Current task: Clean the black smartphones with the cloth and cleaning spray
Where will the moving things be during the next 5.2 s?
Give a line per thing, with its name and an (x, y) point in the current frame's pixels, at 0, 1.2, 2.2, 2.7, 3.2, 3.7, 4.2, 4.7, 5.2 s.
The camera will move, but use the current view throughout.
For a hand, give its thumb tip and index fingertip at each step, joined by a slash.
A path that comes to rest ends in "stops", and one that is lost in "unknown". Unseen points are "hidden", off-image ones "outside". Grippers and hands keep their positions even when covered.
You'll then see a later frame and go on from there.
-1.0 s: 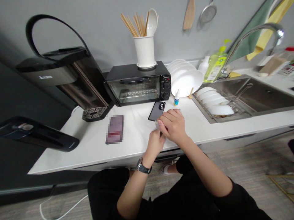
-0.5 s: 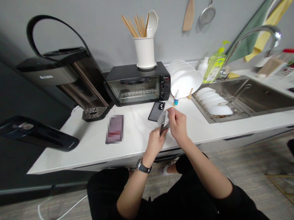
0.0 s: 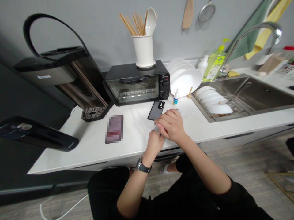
black smartphone: hidden (164, 126) (164, 127) (163, 128) (163, 129) (163, 129) (170, 118) (165, 123) hidden
small light grey cloth: (157, 128) (163, 119) (162, 119) (162, 119) (162, 123) (163, 122) (157, 128) (166, 116) (156, 126)
right hand: (157, 123)/(155, 125) (167, 110)/(169, 121) (169, 112)/(169, 123) (167, 113)/(161, 117) (167, 114)/(162, 120) (169, 115)/(162, 118) (159, 121)/(153, 120) (174, 108)/(167, 116) (157, 120)/(159, 126)

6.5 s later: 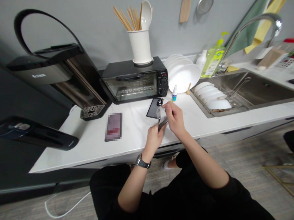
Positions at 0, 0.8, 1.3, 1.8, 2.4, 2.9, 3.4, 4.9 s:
black smartphone: (164, 122) (160, 128) (161, 127) hidden hidden (163, 125) hidden (163, 124)
small light grey cloth: (161, 114) (157, 119) (159, 118) (157, 123) (154, 121) (162, 115) (157, 119) (159, 114)
right hand: (167, 106)/(162, 112) (159, 111)/(162, 120) (162, 110)/(160, 117) (159, 109)/(163, 119) (158, 115)/(158, 120) (164, 102)/(170, 114) (156, 115)/(157, 121) (162, 106)/(167, 116)

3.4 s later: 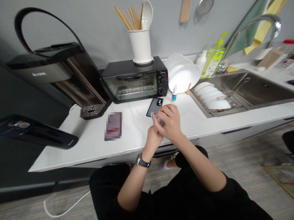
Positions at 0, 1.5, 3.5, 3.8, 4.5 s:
black smartphone: hidden (163, 123) (163, 123) (165, 122) (169, 121)
small light grey cloth: (157, 119) (159, 113) (164, 112) (154, 121) (176, 113)
right hand: (156, 115)/(158, 120) (162, 105)/(167, 115) (168, 103)/(164, 113) (155, 114)/(155, 119) (184, 102)/(184, 114)

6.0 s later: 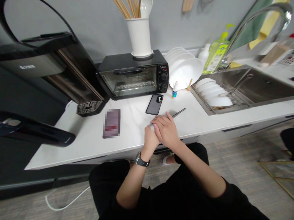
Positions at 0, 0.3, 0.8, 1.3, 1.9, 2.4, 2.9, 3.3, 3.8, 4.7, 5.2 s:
black smartphone: (173, 116) (165, 123) (166, 119) (166, 121) (174, 116) (170, 117) (170, 118) (170, 118) (175, 115) (174, 116) (170, 118)
small light grey cloth: (152, 127) (167, 121) (170, 116) (170, 117) (174, 113) (178, 109) (177, 109) (177, 109) hidden hidden (176, 109)
left hand: (159, 127)/(162, 127) (163, 125)/(166, 124) (164, 123)/(165, 121) (165, 124)/(167, 121) (160, 127)/(163, 126) (166, 123)/(167, 119) unknown
right hand: (157, 123)/(152, 123) (169, 114)/(166, 115) (172, 110)/(169, 106) (172, 109)/(170, 115) (155, 125)/(150, 124) (179, 101)/(175, 110) (155, 127)/(151, 124) (179, 102)/(176, 110) (157, 123)/(153, 122) (154, 128)/(149, 124) (180, 103)/(179, 111)

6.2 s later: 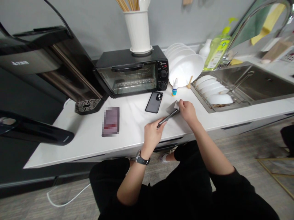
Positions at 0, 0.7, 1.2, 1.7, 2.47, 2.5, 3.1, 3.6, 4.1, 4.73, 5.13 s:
black smartphone: (170, 116) (175, 111) (164, 120) (163, 122) (174, 113) (174, 113) (167, 118) (170, 116) (175, 110) (169, 116) (173, 112)
small light grey cloth: (174, 107) (159, 122) (167, 114) (164, 116) (153, 128) (155, 128) (169, 111) (159, 119) (157, 120) (173, 107) (151, 124)
left hand: (166, 122)/(167, 118) (161, 125)/(163, 124) (163, 122)/(165, 121) (163, 123)/(165, 123) (160, 126)/(162, 127) (160, 126)/(162, 127) (164, 122)/(165, 120) (162, 123)/(164, 125) (161, 124)/(163, 125) (165, 122)/(166, 117) (159, 125)/(160, 127)
right hand: (180, 100)/(177, 110) (160, 117)/(158, 117) (169, 106)/(166, 110) (167, 111)/(163, 113) (153, 127)/(147, 120) (155, 125)/(149, 118) (172, 105)/(169, 108) (163, 113)/(159, 113) (160, 115)/(154, 117) (177, 101)/(171, 104) (154, 122)/(148, 121)

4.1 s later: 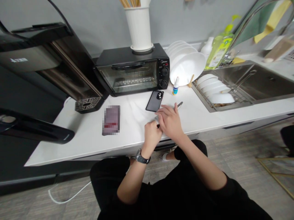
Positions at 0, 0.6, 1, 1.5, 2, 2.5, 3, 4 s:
black smartphone: (175, 109) (169, 116) (174, 112) (169, 115) (175, 112) (169, 115) (172, 113) (177, 108)
small light grey cloth: (157, 119) (173, 106) (151, 123) (173, 105) (173, 106) (174, 107) hidden hidden
left hand: (161, 123)/(163, 124) (166, 121)/(167, 117) (159, 124)/(160, 126) (166, 121)/(167, 117) (159, 125)/(161, 127) (165, 121)/(167, 117) unknown
right hand: (160, 115)/(155, 116) (178, 101)/(171, 103) (154, 121)/(149, 120) (178, 99)/(171, 102) (155, 122)/(149, 119) (177, 99)/(170, 102) (154, 121)/(148, 119) (159, 115)/(153, 116)

